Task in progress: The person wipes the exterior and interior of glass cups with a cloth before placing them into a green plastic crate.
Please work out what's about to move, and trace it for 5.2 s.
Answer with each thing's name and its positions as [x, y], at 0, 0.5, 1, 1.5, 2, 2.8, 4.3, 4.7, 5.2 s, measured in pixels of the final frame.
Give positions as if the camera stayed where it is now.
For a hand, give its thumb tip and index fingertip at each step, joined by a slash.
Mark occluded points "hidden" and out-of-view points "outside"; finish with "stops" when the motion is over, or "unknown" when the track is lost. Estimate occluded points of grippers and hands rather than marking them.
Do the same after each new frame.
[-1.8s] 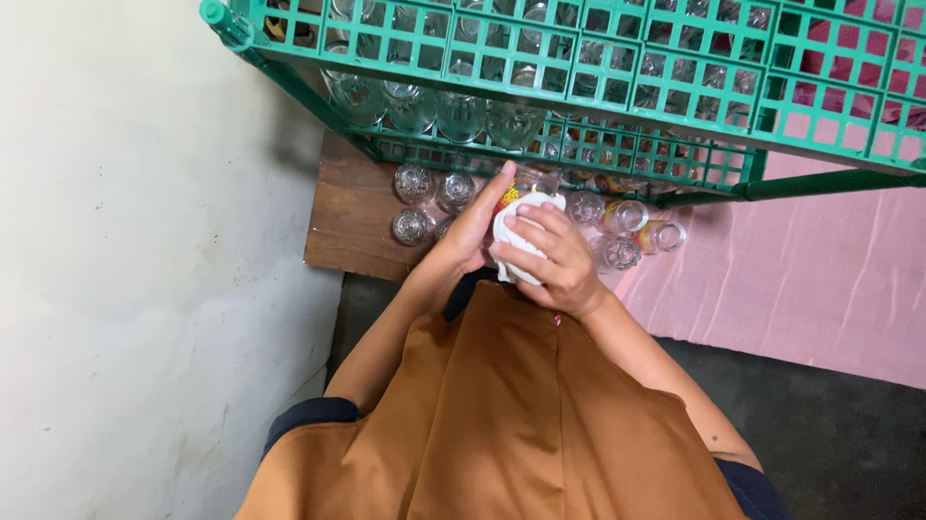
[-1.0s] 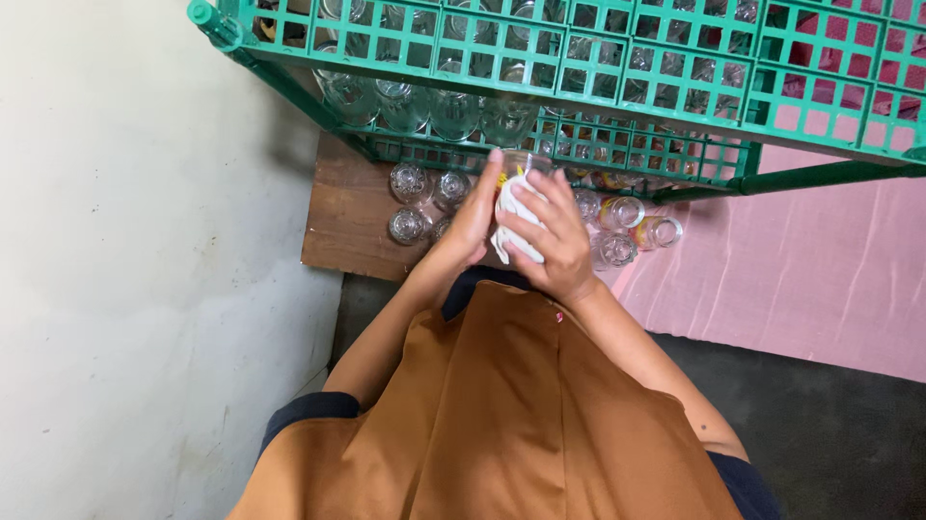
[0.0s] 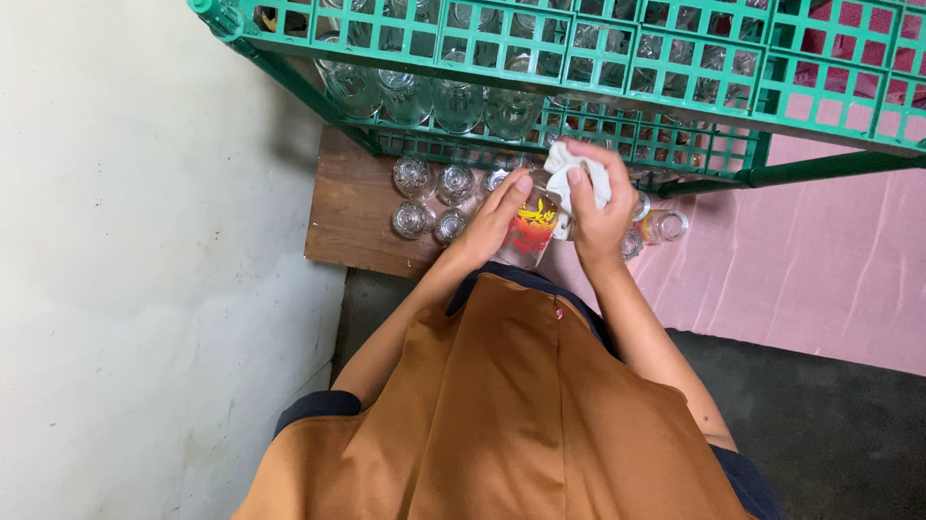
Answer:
glass cup with red and yellow print: [532, 224] [510, 185] [505, 179] [518, 177] [516, 184] [515, 177] [517, 170] [512, 165] [528, 189]
white cloth: [576, 176] [507, 224] [537, 197] [560, 198] [561, 203] [555, 199] [558, 204] [532, 243] [568, 177]
left hand: [527, 183]/[542, 176] [482, 153]/[518, 167] [499, 164]/[511, 153] [500, 166]/[499, 139] [502, 159]/[510, 136] [500, 161]/[516, 152] [494, 164]/[510, 152] [498, 164]/[510, 135] [518, 181]/[521, 150]
right hand: [571, 173]/[571, 152] [516, 263]/[489, 234] [541, 203]/[537, 176] [559, 189]/[562, 168] [557, 194]/[566, 176] [562, 193]/[565, 173] [556, 194]/[559, 185] [534, 201]/[533, 189] [555, 197]/[584, 146]

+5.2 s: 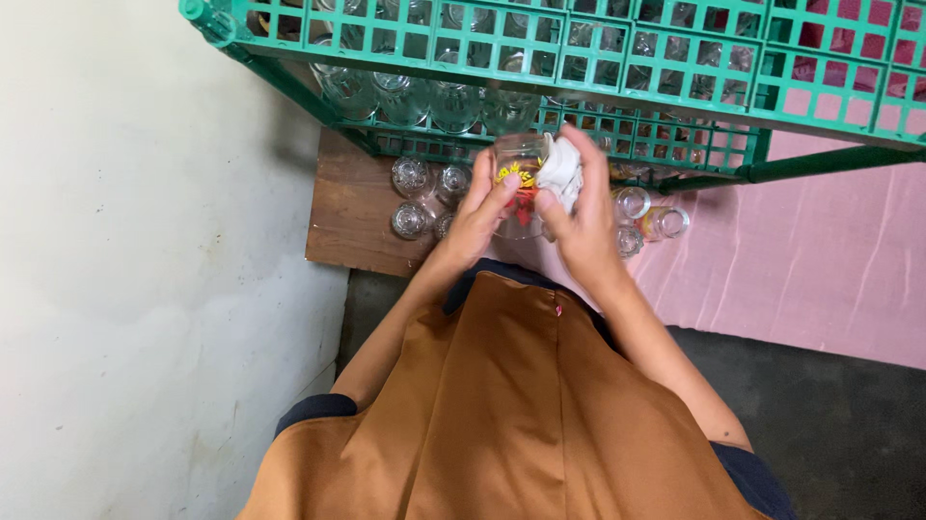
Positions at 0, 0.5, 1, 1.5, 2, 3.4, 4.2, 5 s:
glass cup with red and yellow print: [521, 185] [532, 218] [525, 229] [525, 198] [519, 196] [512, 204] [514, 199] [511, 194]
white cloth: [560, 172] [550, 174] [572, 177] [517, 225] [500, 235] [506, 221] [500, 228] [497, 230]
left hand: [511, 177]/[513, 146] [510, 190]/[519, 163] [540, 229]/[534, 177] [495, 168]/[529, 163] [495, 166]/[526, 170] [490, 172]/[525, 180] [493, 166]/[520, 178] [481, 165]/[516, 181]
right hand: [547, 192]/[575, 141] [531, 170]/[535, 149] [551, 170]/[553, 149] [496, 241]/[495, 226] [487, 246]/[484, 233] [503, 220]/[499, 210] [497, 228]/[490, 215] [500, 233]/[486, 222]

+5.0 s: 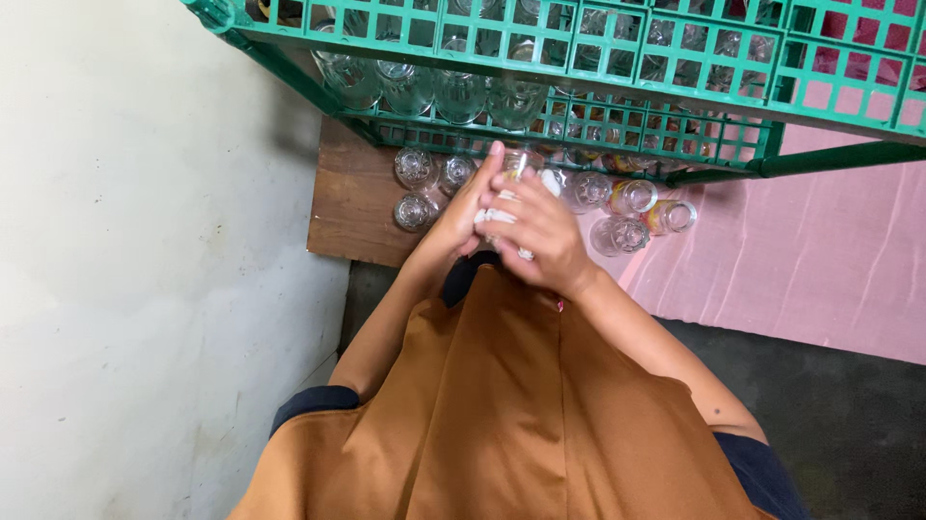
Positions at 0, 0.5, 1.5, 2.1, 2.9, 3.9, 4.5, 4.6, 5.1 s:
glass cup with red and yellow print: [517, 188] [511, 214] [520, 216] [518, 215] [513, 213] [518, 222] [505, 222] [501, 203] [509, 215]
white cloth: [502, 224] [530, 181] [550, 206] [542, 201] [541, 218] [540, 181] [515, 193] [534, 188] [541, 194]
left hand: [487, 157]/[522, 174] [503, 161]/[523, 158] [542, 235]/[530, 173] [537, 240]/[523, 183] [534, 236]/[525, 183] [503, 167]/[536, 169] [489, 164]/[528, 170] [482, 161]/[522, 174] [503, 172]/[527, 165]
right hand: [505, 227]/[491, 215] [527, 181]/[525, 168] [547, 198]/[545, 181] [540, 192]/[536, 179] [540, 203]/[538, 189] [516, 191]/[521, 186] [505, 198]/[511, 199] [485, 231]/[492, 229] [540, 186]/[534, 170]

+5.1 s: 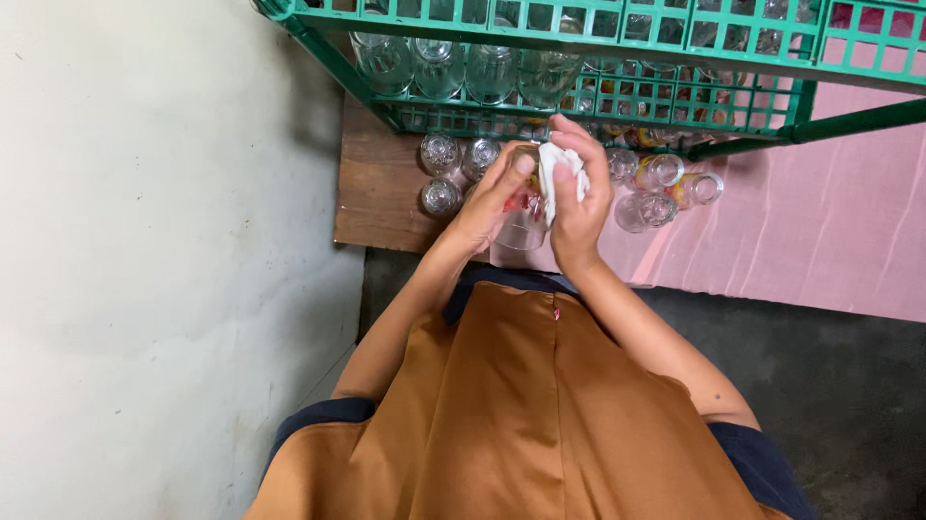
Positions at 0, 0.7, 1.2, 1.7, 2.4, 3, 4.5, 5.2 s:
glass cup with red and yellow print: [524, 199] [522, 176] [541, 182] [554, 188] [545, 191] [536, 176] [530, 199] outside
white cloth: [560, 175] [526, 207] [563, 170] [589, 153] [573, 195] [572, 186] hidden [580, 199]
left hand: [518, 154]/[541, 147] [497, 142]/[538, 140] [526, 133]/[559, 125] [531, 136]/[568, 136] [568, 223]/[545, 165] [497, 169]/[505, 160] [539, 196]/[504, 162] outside
right hand: [559, 166]/[551, 151] [535, 201]/[539, 156] [573, 162]/[583, 109] [602, 146]/[602, 100] [569, 170]/[548, 169] [583, 190]/[581, 169] [534, 237]/[548, 159] outside

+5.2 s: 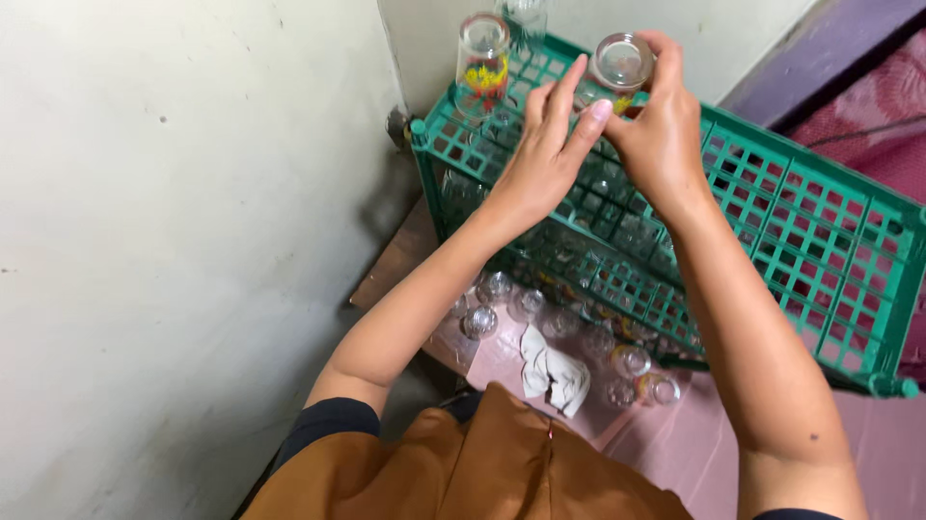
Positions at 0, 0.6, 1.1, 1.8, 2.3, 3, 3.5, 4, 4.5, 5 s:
glass cup with red and yellow print: [613, 77] [594, 28] [598, 18] hidden hidden hidden hidden hidden hidden hidden
white cloth: [553, 373] [553, 373] [553, 373] [553, 373] [553, 373] [553, 373] [528, 373] [577, 333] [563, 354] [550, 358]
glass cup with red and yellow print: [657, 390] [657, 390] [657, 390] [657, 390] [656, 368] [644, 359] [520, 322] [540, 335] [555, 327] [561, 329]
left hand: [600, 116]/[576, 59] [586, 68]/[560, 38] [594, 68]/[566, 30] [693, 436]/[716, 375] [637, 390]/[652, 366] [608, 392]/[628, 341] [522, 350]/[512, 319] [528, 331]/[523, 315] [526, 322]/[532, 314] [534, 304]/[555, 315]
right hand: [588, 106]/[639, 43] [570, 51]/outside [576, 55]/outside [714, 386]/[709, 342] [644, 383]/[662, 361] [624, 378]/[656, 343] [542, 383]/[555, 373] [579, 361]/[580, 338] [542, 365]/[542, 348] [538, 372]/[529, 350]

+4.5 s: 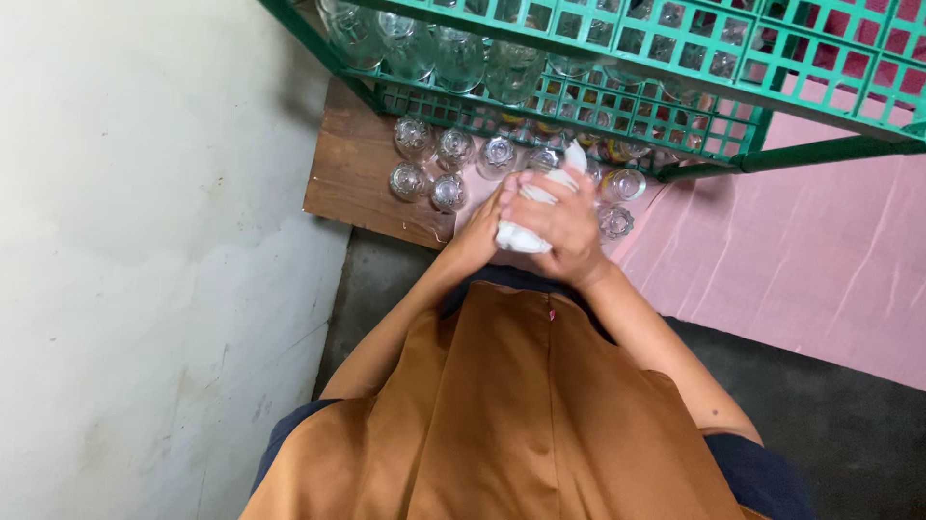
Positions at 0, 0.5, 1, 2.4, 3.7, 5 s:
white cloth: [532, 214] [517, 222] [582, 162] [571, 180] [537, 176] [551, 177]
glass cup with red and yellow print: [532, 181] [535, 181] [539, 204] [533, 209] [519, 209] [519, 202]
left hand: [499, 183]/[511, 171] [501, 160]/[533, 166] [536, 191]/[543, 169] [535, 199]/[546, 164] [502, 154]/[528, 148] [536, 210]/[522, 156]
right hand: [515, 230]/[510, 212] [510, 240]/[493, 218] [595, 141]/[593, 112] [557, 171]/[557, 143] [528, 197]/[526, 182] [547, 150]/[549, 124]

